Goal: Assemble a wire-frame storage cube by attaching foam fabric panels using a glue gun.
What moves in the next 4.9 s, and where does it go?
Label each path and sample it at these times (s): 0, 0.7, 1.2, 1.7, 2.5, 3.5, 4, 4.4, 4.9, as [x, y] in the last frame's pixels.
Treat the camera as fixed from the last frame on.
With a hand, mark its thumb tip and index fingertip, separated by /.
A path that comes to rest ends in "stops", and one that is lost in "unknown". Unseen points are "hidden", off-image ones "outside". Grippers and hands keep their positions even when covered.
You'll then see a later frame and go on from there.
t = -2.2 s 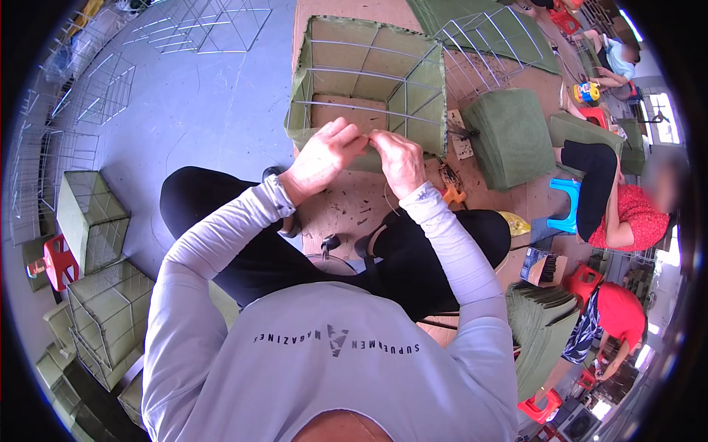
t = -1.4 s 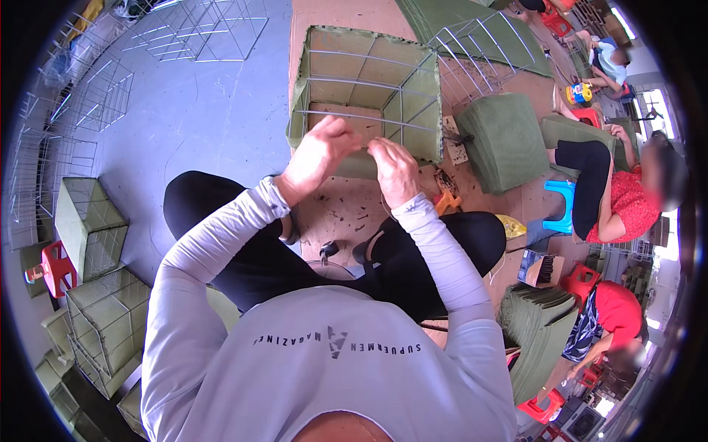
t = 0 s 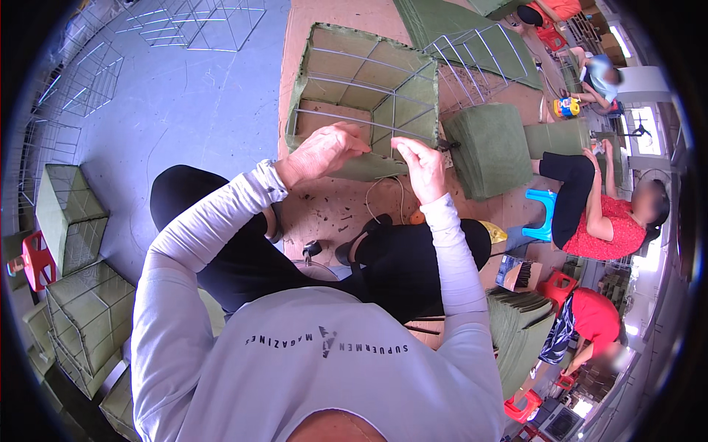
green fabric-covered wire cube: [363, 99] [358, 96] [355, 94] [361, 95] [349, 102] [342, 94] [326, 104] [327, 111] [328, 121]
orange hot glue gun: [418, 215] [418, 215] [418, 215] [418, 215] [418, 215] [528, 182] [424, 104] [372, 89] [385, 94]
left hand: [357, 155]/[366, 148] [367, 154]/[373, 145] [329, 170]/[339, 155] [340, 161]/[343, 155] [357, 158]/[352, 157] [369, 170]/[364, 152] [379, 192]/[386, 169] [389, 202]/[391, 186] [396, 206]/[394, 194]
right hand: [395, 152]/[392, 145] [380, 153]/[380, 145] [375, 155]/[370, 148] [363, 156]/[365, 148] [448, 112]/[440, 108] [505, 192]/[510, 178] [461, 140]/[445, 115] [434, 129]/[425, 118] [449, 133]/[438, 115]

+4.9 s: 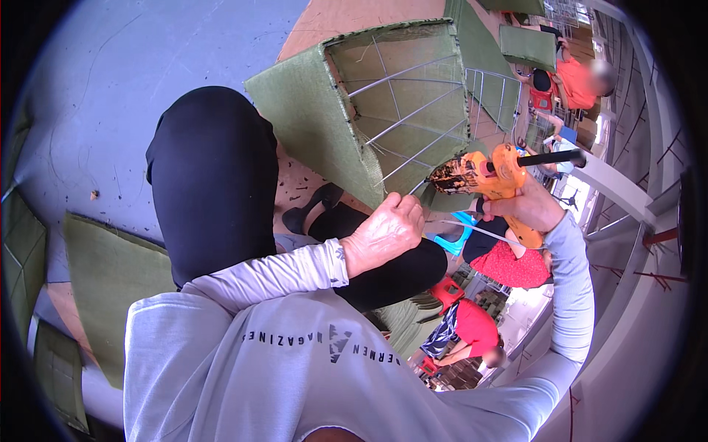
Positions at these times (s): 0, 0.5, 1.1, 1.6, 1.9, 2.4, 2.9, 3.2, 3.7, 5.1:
green fabric-covered wire cube: [365, 110] [360, 113] [368, 107] [369, 106] [371, 109] [376, 106] [379, 105] [381, 105] [388, 111] [385, 117]
orange hot glue gun: [489, 180] [488, 180] [482, 214] [484, 221] [481, 226] [476, 237] [471, 242] [466, 243] [460, 239] [449, 224]
left hand: [401, 231]/[404, 220] [398, 231]/[400, 221] [369, 234]/[377, 221] [354, 233]/[365, 216] [347, 229]/[357, 213] [336, 225]/[349, 213] [345, 226]/[358, 214] [350, 224]/[363, 212] [337, 223]/[360, 208] [330, 228]/[352, 217]
right hand: [485, 210]/[480, 183] [488, 207]/[485, 182] [471, 230]/[472, 206] [465, 232]/[468, 215] [462, 235]/[465, 220] [454, 246]/[456, 234] [448, 254]/[449, 236] [446, 258]/[446, 244] [440, 262]/[441, 248] [430, 257]/[427, 243]

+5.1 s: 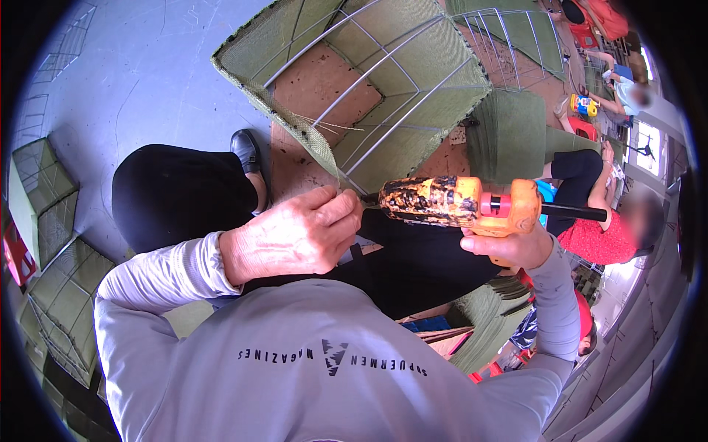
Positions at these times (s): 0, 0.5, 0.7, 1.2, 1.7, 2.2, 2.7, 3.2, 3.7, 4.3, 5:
green fabric-covered wire cube: [354, 88] [357, 84] [357, 83] [359, 81] [357, 79] [356, 77] [360, 80] [364, 77] stops
orange hot glue gun: [465, 206] [461, 202] [454, 197] [448, 191] [449, 189] [446, 188] [441, 176] [428, 166] [439, 177] [448, 192] [446, 202]
left hand: [323, 232]/[345, 215] [306, 204]/[329, 178] [304, 200]/[322, 175] [294, 184]/[316, 167] [289, 180]/[310, 164] [283, 179]/[308, 165] [289, 173]/[311, 162] [286, 156]/[302, 147] stops
right hand: [464, 252]/[462, 232] [459, 247]/[461, 225] [452, 244]/[455, 222] [449, 229]/[446, 209] [449, 225]/[442, 198] [443, 229]/[439, 201] [435, 219]/[435, 200] [422, 206]/[417, 183] [432, 214]/[431, 197] [442, 227]/[437, 204] [441, 239]/[442, 226]

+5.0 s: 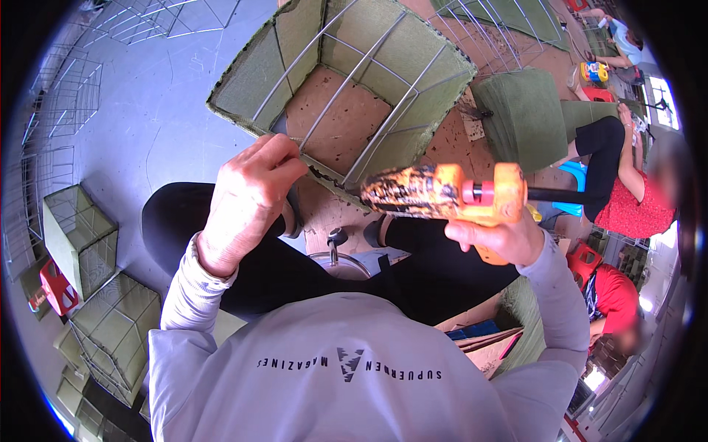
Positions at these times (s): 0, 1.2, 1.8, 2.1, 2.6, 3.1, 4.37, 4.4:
orange hot glue gun: [448, 196] [485, 210] [502, 197] [505, 190] [505, 181] [572, 151] [460, 162] [460, 162]
left hand: [287, 176]/[296, 168] [326, 213]/[326, 201] [335, 219]/[333, 207] [337, 219]/[332, 209] [336, 218]/[331, 209] [329, 208]/[338, 193] [215, 97]/[203, 77] [197, 98]/[190, 82]
right hand: [448, 234]/[449, 221] [487, 252]/[489, 222] [502, 238]/[508, 215] [503, 228]/[509, 210] [497, 223]/[511, 206] [580, 164]/[556, 160] [476, 84]/[471, 80] [466, 77]/[463, 78]

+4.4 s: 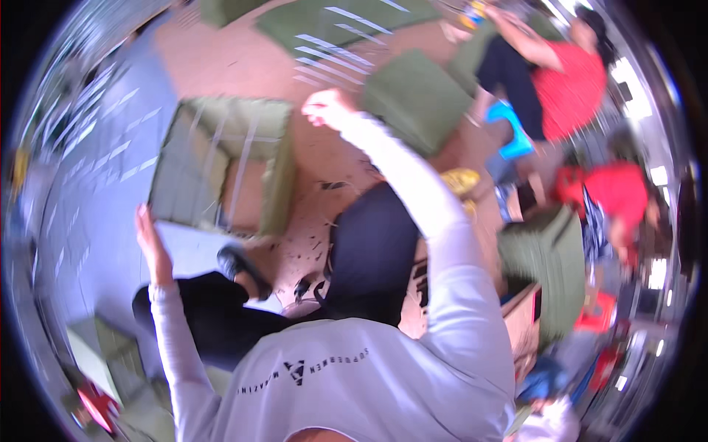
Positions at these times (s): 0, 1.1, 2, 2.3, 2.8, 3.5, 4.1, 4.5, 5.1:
green fabric-covered wire cube: [223, 168] [223, 168] [223, 168] [223, 168] [223, 168] [226, 204] [219, 170] stops
left hand: [142, 218]/[137, 209] [195, 175]/[198, 154] [123, 227]/[125, 113] [224, 315]/[208, 196] [131, 183]/[132, 182] [179, 235]/[177, 232] [253, 270]/[248, 248] [253, 267]/[249, 247] [255, 249]/[247, 235]
right hand: [309, 109]/[311, 110] [442, 126]/[439, 124] [190, 275]/[160, 167] [245, 118]/[208, 91] [293, 84]/[290, 100] [309, 127]/[308, 129] [280, 246]/[260, 236] [272, 241]/[253, 231] [267, 230]/[249, 220]

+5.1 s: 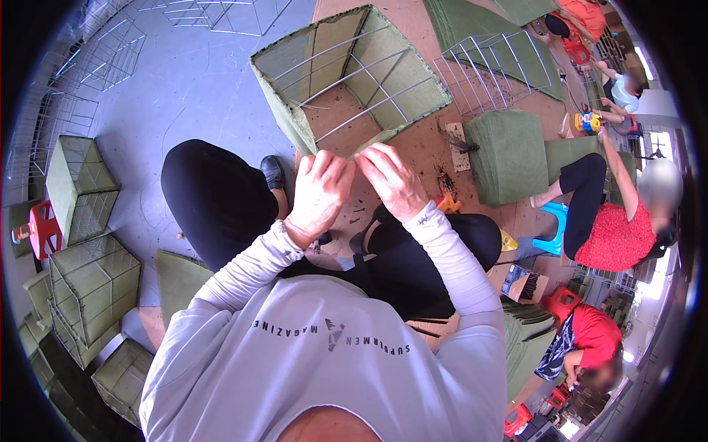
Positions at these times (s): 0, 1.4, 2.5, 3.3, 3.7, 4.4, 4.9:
green fabric-covered wire cube: [347, 86] [348, 80] [363, 83] [364, 79] [362, 83] stops
left hand: [347, 185]/[351, 169] [359, 155]/[359, 151] [352, 187]/[371, 173] [382, 172]/[390, 158] [366, 156]/[379, 138] [367, 152]/[377, 139] [344, 117]/[358, 108]
right hand: [371, 177]/[363, 157] [386, 147]/[389, 145] [417, 182]/[414, 168] [408, 164]/[403, 155] [408, 168]/[408, 152] [385, 151]/[388, 149] [395, 143]/[394, 135]

